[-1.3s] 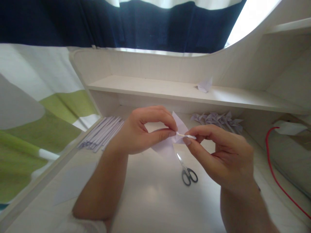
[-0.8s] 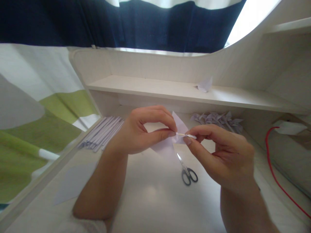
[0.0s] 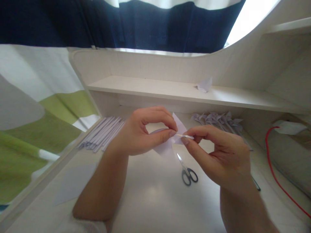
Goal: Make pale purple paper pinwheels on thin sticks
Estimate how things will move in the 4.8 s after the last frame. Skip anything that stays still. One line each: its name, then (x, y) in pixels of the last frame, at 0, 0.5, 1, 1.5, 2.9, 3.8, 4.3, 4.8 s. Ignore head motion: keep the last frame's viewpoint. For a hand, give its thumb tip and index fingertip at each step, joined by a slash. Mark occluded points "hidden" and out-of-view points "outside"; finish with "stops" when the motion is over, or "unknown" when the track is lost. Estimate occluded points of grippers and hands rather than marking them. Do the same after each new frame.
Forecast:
pale purple paper pinwheel: (173, 135) (173, 139) (172, 135) (171, 134) (174, 134) (171, 136) (168, 131) (173, 120)
left hand: (176, 133)/(178, 135) (177, 135)/(181, 138) (174, 131)/(177, 132) (171, 126)/(174, 129) (175, 132)/(178, 135) (176, 132)/(177, 135) (175, 119)/(174, 114) (165, 106)/(154, 105)
right hand: (186, 139)/(186, 140) (184, 142)/(183, 141) (181, 138)/(181, 138) (180, 137)/(181, 138) (184, 138)/(184, 137) (181, 139)/(181, 136) (178, 132)/(181, 132) (182, 124)/(186, 125)

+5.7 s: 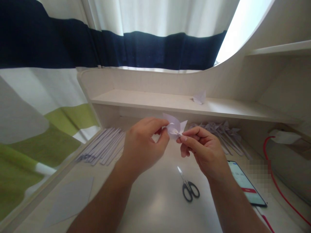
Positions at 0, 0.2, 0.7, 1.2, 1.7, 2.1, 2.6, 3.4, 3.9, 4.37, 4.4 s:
pale purple paper pinwheel: (174, 127) (178, 128) (178, 129) (177, 131) (176, 132) (178, 130) (179, 132) (179, 134) (178, 135) stops
left hand: (164, 130)/(169, 127) (165, 130)/(174, 127) (169, 128)/(177, 124) (167, 129)/(177, 128) (167, 129)/(177, 129) (168, 129)/(179, 130) (171, 132)/(182, 132) (174, 134)/(185, 133) stops
right hand: (180, 137)/(184, 138) (180, 138)/(184, 139) (179, 143)/(184, 144) (181, 144)/(186, 144) (182, 143)/(187, 143) (181, 143)/(187, 142) (184, 141)/(190, 142) (183, 142)/(188, 143) stops

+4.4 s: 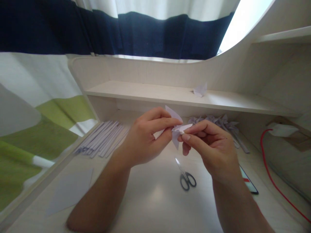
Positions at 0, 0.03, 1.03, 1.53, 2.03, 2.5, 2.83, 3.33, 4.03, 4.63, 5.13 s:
pale purple paper pinwheel: (177, 128) (177, 128) (177, 129) (174, 128) (174, 129) (174, 131) (175, 133) (175, 135) (174, 138) (176, 134) (176, 133)
left hand: (173, 127)/(186, 124) (174, 128)/(186, 124) (174, 130)/(186, 127) (170, 129)/(175, 123) (174, 129)/(174, 132) (170, 130)/(174, 133) (169, 132)/(174, 134) (169, 131)/(174, 134) stops
right hand: (182, 135)/(187, 136) (182, 135)/(187, 136) (178, 134)/(183, 134) (183, 131)/(185, 130) (182, 133)/(183, 132) (181, 134)/(182, 133) (180, 135)/(181, 136) (178, 136)/(178, 138) (178, 136)/(177, 135) stops

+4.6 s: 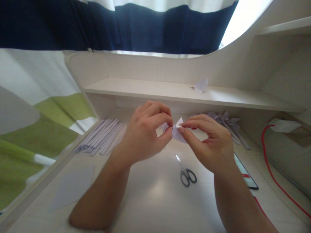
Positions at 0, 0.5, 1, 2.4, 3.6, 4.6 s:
pale purple paper pinwheel: (176, 130) (176, 130) (176, 126) (181, 121) (190, 116) (188, 116)
left hand: (169, 125)/(172, 128) (171, 126)/(175, 128) (174, 125)/(177, 127) (155, 110)/(156, 103) (183, 119)/(183, 111) (184, 120)/(184, 115)
right hand: (181, 129)/(180, 129) (181, 129)/(179, 129) (178, 130)/(177, 126) (191, 123)/(194, 122) (203, 117)/(206, 116) (195, 125)/(193, 123)

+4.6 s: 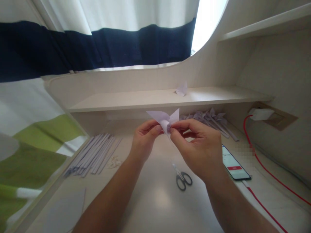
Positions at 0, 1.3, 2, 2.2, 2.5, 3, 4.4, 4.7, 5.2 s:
pale purple paper pinwheel: (165, 122) (166, 124) (166, 128) (166, 128) (164, 127) (161, 139) (165, 179) (164, 181) (164, 185)
left hand: (163, 126)/(164, 121) (165, 130)/(163, 127) (165, 132)/(163, 129) (165, 132)/(164, 128) (165, 130)/(163, 126) (160, 145)/(159, 138) (161, 182)/(161, 181) (161, 185)/(164, 185) (162, 188)/(163, 184)
right hand: (171, 129)/(169, 128) (176, 133)/(170, 134) (175, 134)/(169, 137) (174, 134)/(169, 136) (170, 130)/(166, 131) (172, 149)/(170, 151) (167, 180)/(167, 182) (169, 184)/(168, 183) (172, 193)/(174, 201)

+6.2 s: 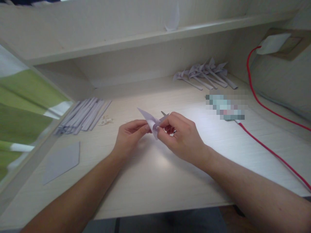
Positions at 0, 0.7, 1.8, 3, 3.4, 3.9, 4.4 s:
right hand: (160, 128)/(162, 132) (159, 129)/(160, 133) (161, 126)/(158, 129) (157, 125)/(163, 134) (158, 125)/(162, 133) (160, 125)/(163, 134) (157, 122)/(164, 134)

